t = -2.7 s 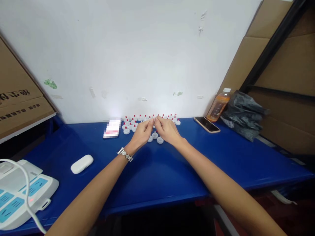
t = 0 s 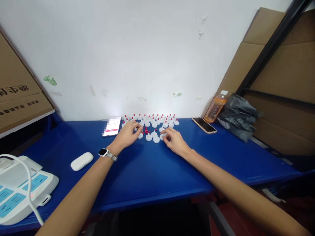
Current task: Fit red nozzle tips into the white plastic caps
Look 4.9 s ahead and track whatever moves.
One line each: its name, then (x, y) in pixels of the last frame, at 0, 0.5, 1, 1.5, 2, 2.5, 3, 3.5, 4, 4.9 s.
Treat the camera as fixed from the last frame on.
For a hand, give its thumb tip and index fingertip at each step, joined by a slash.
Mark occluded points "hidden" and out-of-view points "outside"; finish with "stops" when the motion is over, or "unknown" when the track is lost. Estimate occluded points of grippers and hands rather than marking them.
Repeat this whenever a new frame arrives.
white plastic cap: hidden hidden hidden (146, 115) (148, 126) (152, 125) (153, 130) (152, 126) stops
left hand: (143, 127)/(141, 132) (143, 127)/(141, 132) (138, 127)/(137, 132) (138, 126)/(137, 130) (151, 129)/(147, 126) (153, 129)/(150, 124) (151, 127)/(149, 130) (149, 125)/(149, 130) (143, 121)/(141, 128) (143, 128)/(142, 132)
right hand: (164, 137)/(160, 135) (163, 133)/(161, 131) (146, 115)/(146, 115) (144, 108)/(144, 109) (150, 122)/(151, 124) (153, 121)/(155, 123) (147, 130)/(148, 129) (151, 123)/(149, 128) (159, 117)/(157, 119) (152, 124)/(151, 126)

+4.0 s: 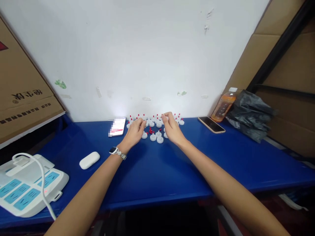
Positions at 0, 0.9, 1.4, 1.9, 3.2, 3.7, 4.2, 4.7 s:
white plastic cap: hidden hidden hidden (155, 121) (153, 127) (151, 127) (157, 127) (154, 129)
red nozzle tip: hidden hidden hidden (155, 117) (154, 122) (154, 122) (155, 125) hidden
left hand: (147, 121)/(145, 128) (148, 128)/(147, 132) (148, 129)/(147, 132) (143, 126)/(142, 130) (153, 126)/(151, 127) (155, 129)/(152, 127) (156, 128)/(154, 133) (152, 124)/(148, 132)
right hand: (163, 117)/(161, 119) (156, 124)/(156, 126) (157, 125)/(156, 126) (155, 118)/(156, 119) (152, 121)/(154, 125) (152, 124)/(153, 125) (156, 123)/(156, 127) (154, 121)/(154, 128)

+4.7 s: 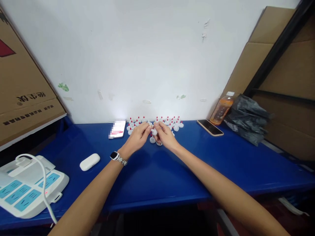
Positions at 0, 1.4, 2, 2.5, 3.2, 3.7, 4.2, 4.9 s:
white plastic cap: (154, 132) (155, 128) (161, 123) (157, 125) (155, 127) stops
left hand: (152, 127)/(148, 134) (154, 123)/(153, 132) (150, 126)/(150, 128) (156, 130)/(156, 123) (149, 130)/(149, 129) (149, 131)/(149, 131) (138, 131)/(139, 133) (140, 131)/(141, 133)
right hand: (154, 124)/(154, 130) (154, 127)/(152, 125) (159, 125)/(157, 123) (155, 123)/(154, 125) (157, 124)/(158, 126) (157, 127)/(156, 128) (148, 119)/(149, 119) (144, 116)/(145, 117)

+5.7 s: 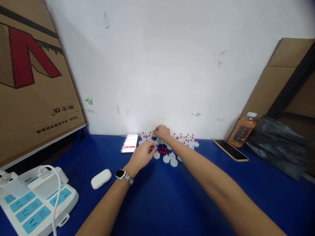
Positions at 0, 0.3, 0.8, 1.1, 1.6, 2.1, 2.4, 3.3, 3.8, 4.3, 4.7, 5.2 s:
white plastic cap: (155, 134) (163, 134) (174, 148) (176, 155) (174, 149) (174, 146) (176, 148) (181, 146) (176, 148) (176, 149) (178, 145) (173, 148)
red nozzle tip: (154, 131) (165, 127) (175, 150) hidden hidden hidden hidden hidden hidden hidden hidden hidden
left hand: (156, 148)/(156, 151) (157, 144)/(158, 146) (173, 151)/(173, 149) (173, 152)/(169, 156) (171, 148)/(169, 155) (171, 143)/(171, 152) (174, 145)/(173, 154) (165, 143)/(164, 146) (177, 154)/(175, 147) (172, 149)/(175, 146) (166, 148)/(165, 146) (159, 146)/(158, 146)
right hand: (155, 133)/(155, 133) (163, 128)/(164, 129) (170, 154)/(170, 155) (172, 155)/(169, 151) (176, 145)/(175, 158) (173, 145)/(177, 152) (174, 144)/(177, 153) (178, 144)/(178, 146) (173, 145)/(169, 142) (175, 143)/(173, 146) (178, 143)/(177, 144) (174, 146)/(172, 146)

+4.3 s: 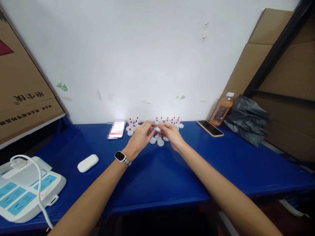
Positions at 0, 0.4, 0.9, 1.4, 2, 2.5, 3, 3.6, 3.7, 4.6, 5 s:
white plastic cap: hidden hidden hidden (140, 125) (141, 126) (153, 127) (155, 133) (154, 130) (155, 129) (162, 125) (162, 126)
red nozzle tip: hidden hidden hidden (138, 121) (142, 120) (156, 122) hidden hidden hidden hidden hidden
left hand: (154, 130)/(157, 128) (150, 130)/(149, 129) (143, 129)/(143, 130) (134, 136)/(134, 137) (142, 131)/(138, 124) (157, 129)/(154, 126) (153, 131)/(151, 133) (153, 130)/(151, 136) (154, 130)/(154, 135) (151, 129)/(152, 126) (149, 131)/(149, 133)
right hand: (157, 125)/(156, 128) (162, 126)/(161, 126) (159, 129)/(158, 129) (138, 124)/(140, 124) (141, 120)/(143, 123) (155, 123)/(155, 126) (154, 133)/(153, 133) (155, 125)/(154, 131) (156, 124)/(156, 131) (159, 125)/(159, 126) (160, 125)/(160, 125)

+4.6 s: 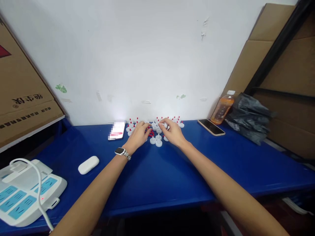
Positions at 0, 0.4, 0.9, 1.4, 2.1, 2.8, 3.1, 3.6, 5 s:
white plastic cap: (162, 125) (162, 126) (159, 131) (158, 132) hidden hidden hidden hidden hidden
white plastic cap: hidden hidden hidden hidden (137, 126) (159, 129) (161, 132) hidden (157, 131)
red nozzle tip: hidden hidden hidden hidden (137, 120) (156, 125) (159, 127) hidden hidden
left hand: (151, 129)/(153, 126) (149, 131)/(150, 133) (147, 132)/(147, 135) (144, 130)/(143, 133) (133, 134)/(133, 136) (150, 126)/(150, 129) (160, 129)/(158, 135) (138, 116)/(138, 127) (150, 132)/(149, 135)
right hand: (160, 125)/(159, 126) (160, 124)/(160, 125) (160, 128)/(159, 130) (159, 129)/(159, 131) (136, 124)/(138, 124) (157, 120)/(156, 126) (158, 121)/(158, 125) (162, 121)/(159, 125) (156, 128)/(155, 130)

